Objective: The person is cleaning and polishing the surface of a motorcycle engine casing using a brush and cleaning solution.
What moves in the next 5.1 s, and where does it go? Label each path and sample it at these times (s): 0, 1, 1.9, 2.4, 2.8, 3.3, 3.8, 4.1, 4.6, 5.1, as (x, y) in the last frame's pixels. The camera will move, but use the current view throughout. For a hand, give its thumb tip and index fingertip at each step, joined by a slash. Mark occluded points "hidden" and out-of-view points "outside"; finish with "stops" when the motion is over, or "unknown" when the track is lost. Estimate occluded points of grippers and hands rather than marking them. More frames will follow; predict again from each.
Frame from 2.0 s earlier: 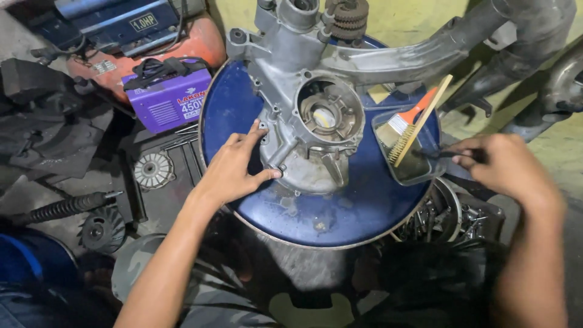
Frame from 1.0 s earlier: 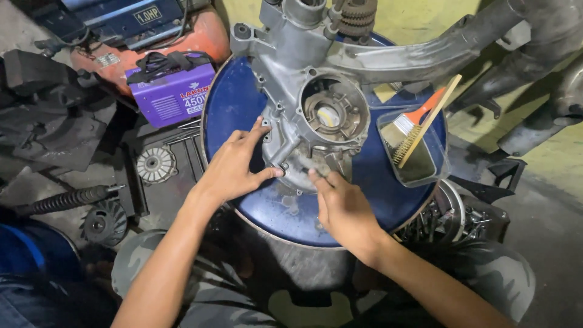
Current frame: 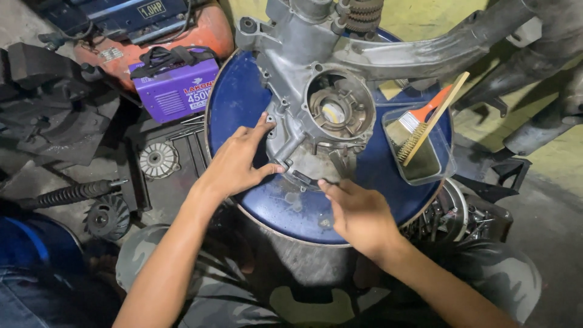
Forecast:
small black brush: (319, 183) (315, 187) (309, 173) (309, 170) (323, 170) (323, 149) (313, 155) (313, 157) (314, 159) (319, 139)
right hand: (332, 197)/(323, 188) (324, 192)/(324, 196) (316, 185)/(308, 178) (314, 182)/(306, 177) (335, 182)/(327, 175) (344, 162)/(327, 157) (339, 165)/(320, 161) (340, 169)/(322, 164) (339, 171)/(323, 166) (338, 145)/(326, 143)

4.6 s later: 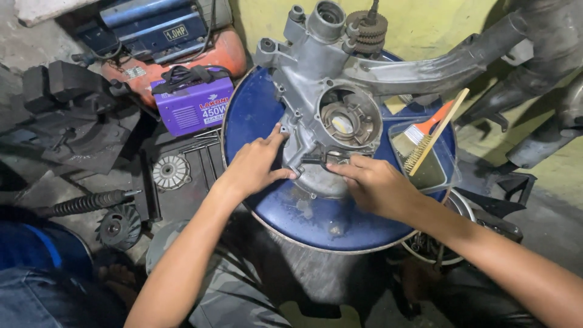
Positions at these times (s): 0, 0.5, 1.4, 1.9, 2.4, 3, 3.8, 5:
small black brush: (326, 165) (331, 146) (319, 129) (318, 129) (330, 115) (332, 112) (319, 142) (344, 118)
right hand: (349, 176)/(334, 172) (348, 151)/(338, 149) (316, 124)/(314, 130) (315, 125)/(315, 130) (327, 109)/(323, 114) (329, 106)/(326, 113) (312, 143)/(311, 144) (351, 107)/(342, 115)

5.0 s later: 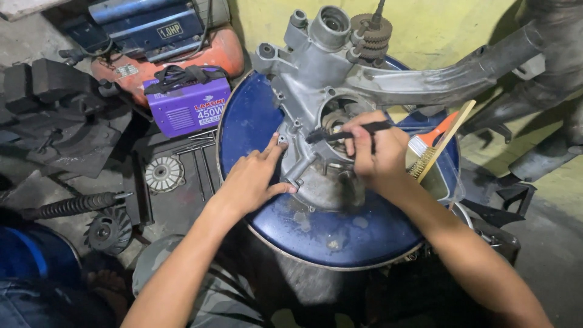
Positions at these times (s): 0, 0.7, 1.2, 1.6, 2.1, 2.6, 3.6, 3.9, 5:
small black brush: (348, 133) (335, 133) (336, 136) (340, 133) (329, 141) (331, 140) (394, 108) (336, 143) (361, 130)
right hand: (355, 123)/(345, 130) (334, 127)/(335, 128) (335, 132)/(335, 136) (342, 126)/(343, 126) (324, 137)/(325, 141) (334, 130)/(336, 134) (414, 95)/(407, 104) (332, 136)/(334, 138) (352, 123)/(354, 124)

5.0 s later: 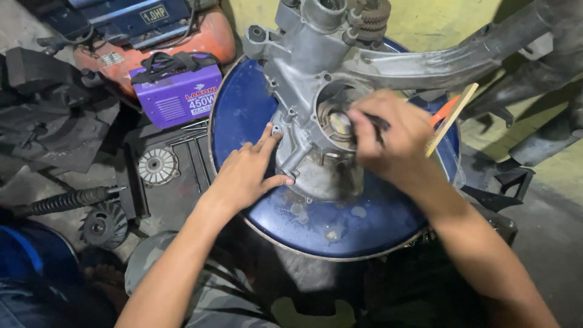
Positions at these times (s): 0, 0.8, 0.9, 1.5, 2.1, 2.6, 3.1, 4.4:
small black brush: (360, 118) (336, 134) (335, 135) (324, 135) (327, 136) (343, 136) (359, 128) (323, 139)
right hand: (351, 111)/(352, 112) (335, 125)/(335, 134) (333, 128)/(332, 136) (317, 133)/(319, 139) (327, 134)/(325, 136) (341, 141)/(339, 144) (352, 127)/(353, 127) (322, 134)/(325, 142)

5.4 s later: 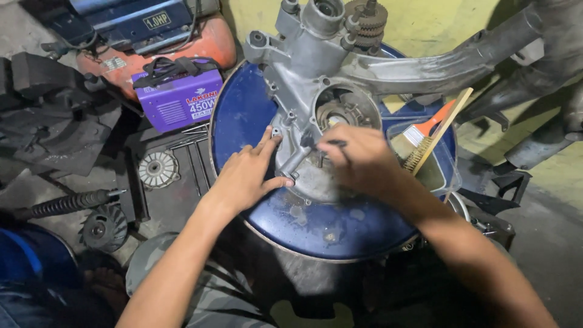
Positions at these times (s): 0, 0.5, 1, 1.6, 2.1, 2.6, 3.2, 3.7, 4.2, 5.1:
small black brush: (322, 145) (320, 144) (323, 143) (339, 133) (360, 128) (354, 126) (361, 128) (334, 166) (323, 163) (341, 196)
right hand: (321, 144)/(319, 148) (320, 146)/(321, 150) (320, 147)/(320, 151) (344, 135)/(340, 136) (356, 128)/(357, 130) (351, 127)/(349, 129) (363, 129)/(361, 127) (358, 175)/(341, 172) (341, 190)/(318, 168) (355, 209)/(338, 200)

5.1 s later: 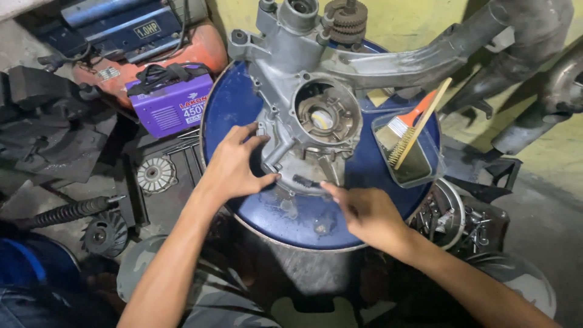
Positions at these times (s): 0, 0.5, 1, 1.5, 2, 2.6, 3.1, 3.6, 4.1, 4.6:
small black brush: (325, 187) (328, 177) (328, 182) (328, 169) (306, 178) (427, 133) (440, 163) (443, 161) (419, 126) (311, 173)
left hand: (273, 178)/(265, 140) (269, 174)/(264, 135) (270, 175)/(263, 134) (272, 180)/(265, 134) (271, 180)/(263, 134) (271, 179)/(261, 122) (274, 179)/(260, 124) (275, 179)/(261, 124) (263, 178)/(261, 124) (266, 179)/(261, 130)
right hand: (339, 199)/(323, 191) (343, 194)/(331, 192) (349, 202)/(331, 192) (345, 197)/(326, 176) (333, 203)/(307, 179) (439, 139)/(426, 127) (457, 161)/(436, 162) (456, 162)/(437, 162) (416, 128)/(417, 121) (315, 176)/(317, 181)

